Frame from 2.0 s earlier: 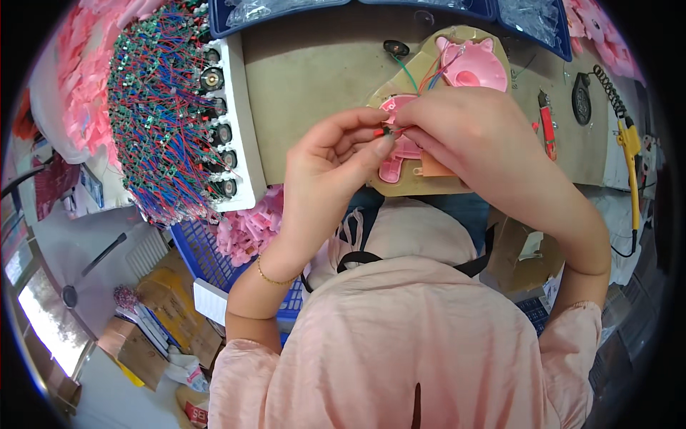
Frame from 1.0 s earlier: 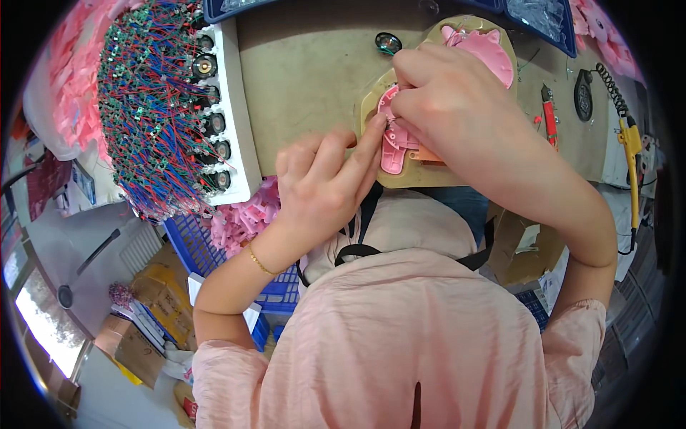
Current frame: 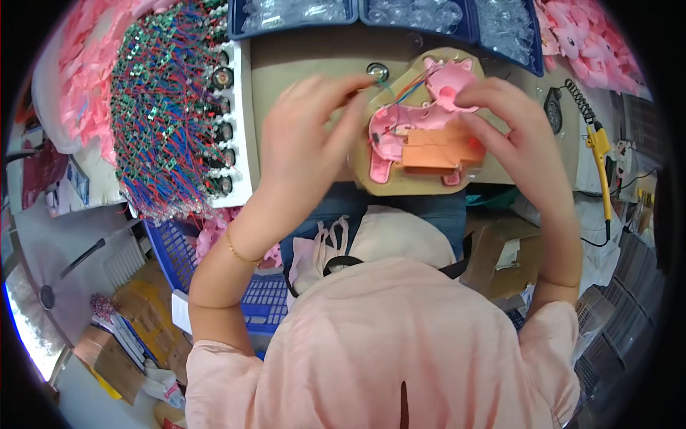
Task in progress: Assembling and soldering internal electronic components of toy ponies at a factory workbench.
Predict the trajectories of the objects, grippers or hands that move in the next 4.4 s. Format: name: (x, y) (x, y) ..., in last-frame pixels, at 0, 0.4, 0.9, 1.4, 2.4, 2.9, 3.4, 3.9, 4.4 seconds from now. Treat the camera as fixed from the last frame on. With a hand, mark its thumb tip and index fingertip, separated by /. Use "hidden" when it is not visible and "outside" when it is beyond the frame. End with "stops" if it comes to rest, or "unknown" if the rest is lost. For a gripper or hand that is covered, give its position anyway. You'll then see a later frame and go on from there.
orange gearbox module: (442, 148) (434, 151) (418, 181) (418, 181) (418, 181) (418, 181) (422, 183) (423, 148) (417, 139)
wire harness with circuit board and LEDs: (401, 94) (414, 86) (428, 84) (435, 117) (423, 99) (424, 100) (422, 78) (396, 94) (396, 94)
left hand: (362, 109)/(365, 84) (411, 90)/(407, 83) (421, 97)/(413, 91) (418, 84)/(418, 83) (416, 107)/(415, 97) (420, 108)/(421, 92) (417, 91)/(406, 89) (359, 136)/(359, 120) (364, 179)/(384, 148)
right hand: (473, 121)/(468, 102) (464, 158)/(468, 149) (448, 67)/(449, 53) (472, 157)/(478, 145) (425, 138)/(423, 128) (426, 134)/(425, 127) (424, 220)/(440, 167) (440, 175)/(435, 126) (442, 171)/(428, 115)

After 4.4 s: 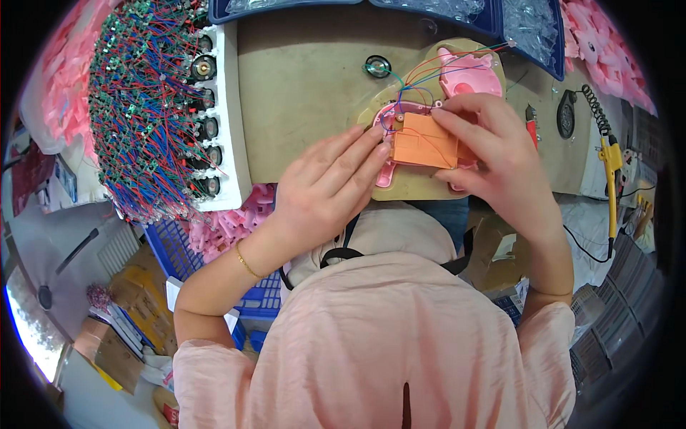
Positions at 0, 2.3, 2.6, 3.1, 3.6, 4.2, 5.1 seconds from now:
wire harness with circuit board and LEDs: (405, 87) (412, 97) (412, 96) (409, 98) (424, 97) (414, 95) (424, 101)
small round black speaker: (377, 66) (472, 103) (467, 101) (490, 123) hidden hidden (456, 98)
left hand: (365, 178)/(390, 148) (416, 95)/(401, 94) (407, 104)/(400, 99) (406, 112)/(401, 92) (424, 109)/(406, 105) (410, 101)/(402, 97) (415, 107)/(411, 93)
right hand: (451, 175)/(443, 114) (497, 111)/(493, 96) (457, 92)/(463, 85) (476, 111)/(467, 111) (480, 110)/(483, 95) (472, 104)/(476, 92) (468, 99)/(469, 89)

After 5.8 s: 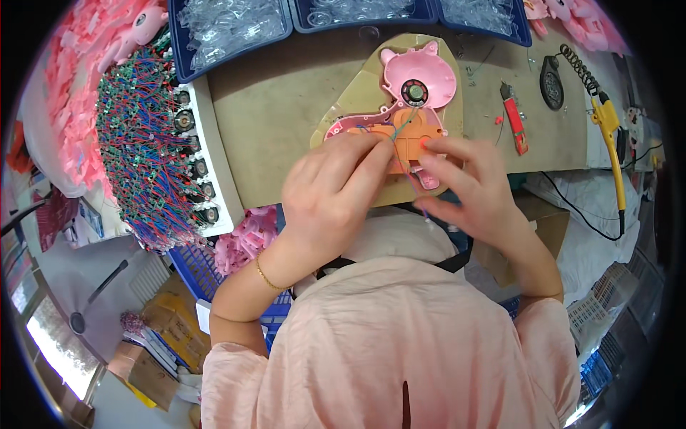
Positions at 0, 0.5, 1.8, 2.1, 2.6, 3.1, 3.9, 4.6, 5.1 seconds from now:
wire harness with circuit board and LEDs: (392, 139) (411, 158) (384, 143) (388, 139) (384, 142) stops
clear plastic ring piece: hidden hidden hidden hidden hidden hidden hidden (446, 45) (452, 147)
left hand: (377, 171)/(384, 147) (401, 168)/(398, 143) (388, 191)/(408, 163) (393, 191)/(414, 163) (394, 193)/(406, 172) (390, 187)/(408, 161) (303, 137)/(296, 95) (73, 52)/(71, 35) (68, 146)/(95, 109)
right hand: (426, 191)/(425, 167) (461, 199)/(458, 177) (452, 149)/(448, 137) (452, 154)/(454, 142) (452, 159)/(454, 146) (448, 143)/(451, 127) outside (448, 68)/(439, 32) (444, 165)/(460, 143)

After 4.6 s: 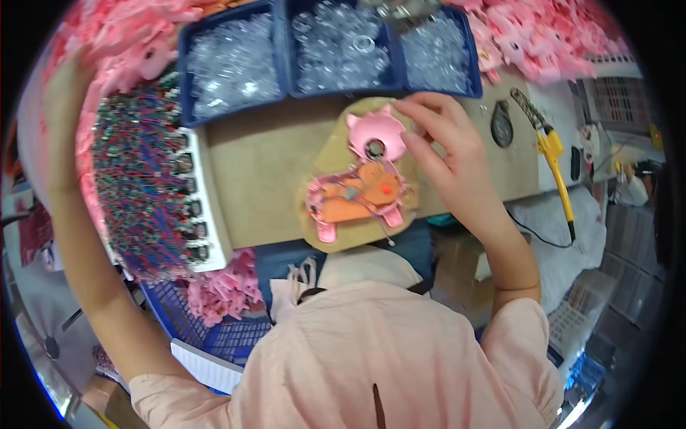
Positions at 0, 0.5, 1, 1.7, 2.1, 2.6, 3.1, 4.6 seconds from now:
wire harness with circuit board and LEDs: (353, 193) (353, 193) (353, 193) (353, 193) (352, 191) (366, 198) (343, 196) hidden
clear plastic ring piece: (407, 120) (412, 195) (410, 193) (407, 191) (407, 191) hidden hidden hidden
pink pony cover half shell: hidden (116, 138) (350, 182) (188, 255) (248, 172) (325, 173) (334, 172) (387, 165)
left hand: (86, 65)/(87, 45) (83, 163)/(108, 134) (330, 249)/(322, 196) (122, 319)/(155, 248) (251, 192)/(248, 161) (330, 204)/(321, 178) (348, 208)/(332, 185) (334, 198)/(346, 165)
right hand: (408, 135)/(403, 107) (406, 210)/(419, 190) (384, 222)/(369, 147) (285, 331)/(260, 317) (389, 234)/(375, 232) (374, 217)/(367, 208) (361, 213)/(357, 193) (451, 136)/(443, 97)

